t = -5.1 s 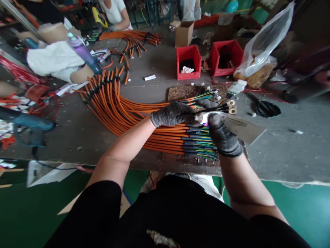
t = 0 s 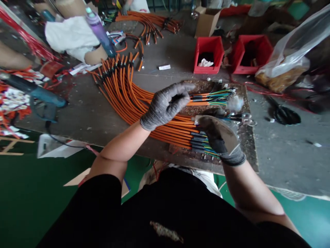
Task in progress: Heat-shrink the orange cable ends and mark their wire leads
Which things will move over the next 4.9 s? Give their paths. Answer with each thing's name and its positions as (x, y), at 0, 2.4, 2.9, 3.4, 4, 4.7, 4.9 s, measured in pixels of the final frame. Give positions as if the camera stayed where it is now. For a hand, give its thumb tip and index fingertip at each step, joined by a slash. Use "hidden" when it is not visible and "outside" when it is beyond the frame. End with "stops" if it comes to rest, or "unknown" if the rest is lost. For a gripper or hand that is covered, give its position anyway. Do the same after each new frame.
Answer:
flattened white glue tube: (219, 131) hidden (252, 107) (252, 122) (218, 136) (197, 129) (187, 133)
orange cable with colored leads: hidden (187, 88) (186, 114) (195, 106) (190, 107) (175, 107) (172, 109)
left hand: (184, 100)/(188, 88) (194, 90)/(190, 90) (182, 120)/(182, 115) (207, 110)/(197, 117) (201, 95)/(193, 106) (190, 133)/(200, 98) (188, 139)/(198, 97)

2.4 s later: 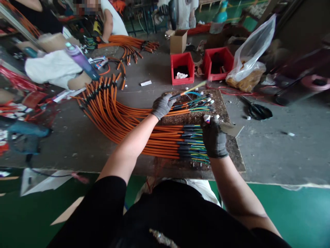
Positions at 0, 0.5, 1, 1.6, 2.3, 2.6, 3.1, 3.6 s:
flattened white glue tube: hidden (218, 114) (218, 129) (188, 148) (175, 141) (167, 147) (167, 150) (168, 147)
orange cable with colored leads: (168, 100) (168, 126) (171, 119) (163, 123) (144, 128) (143, 129) (144, 132) (144, 126)
left hand: (174, 102)/(172, 102) (167, 131)/(167, 126) (179, 123)/(176, 128) (170, 111)/(170, 119) (159, 151)/(167, 114) (158, 157)/(166, 114) (163, 157)/(167, 121) (164, 137)/(159, 131)

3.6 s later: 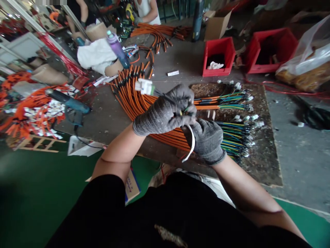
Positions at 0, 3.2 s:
orange cable with colored leads: (178, 112) (185, 116)
left hand: (199, 126)/(191, 121) (176, 115)/(173, 105)

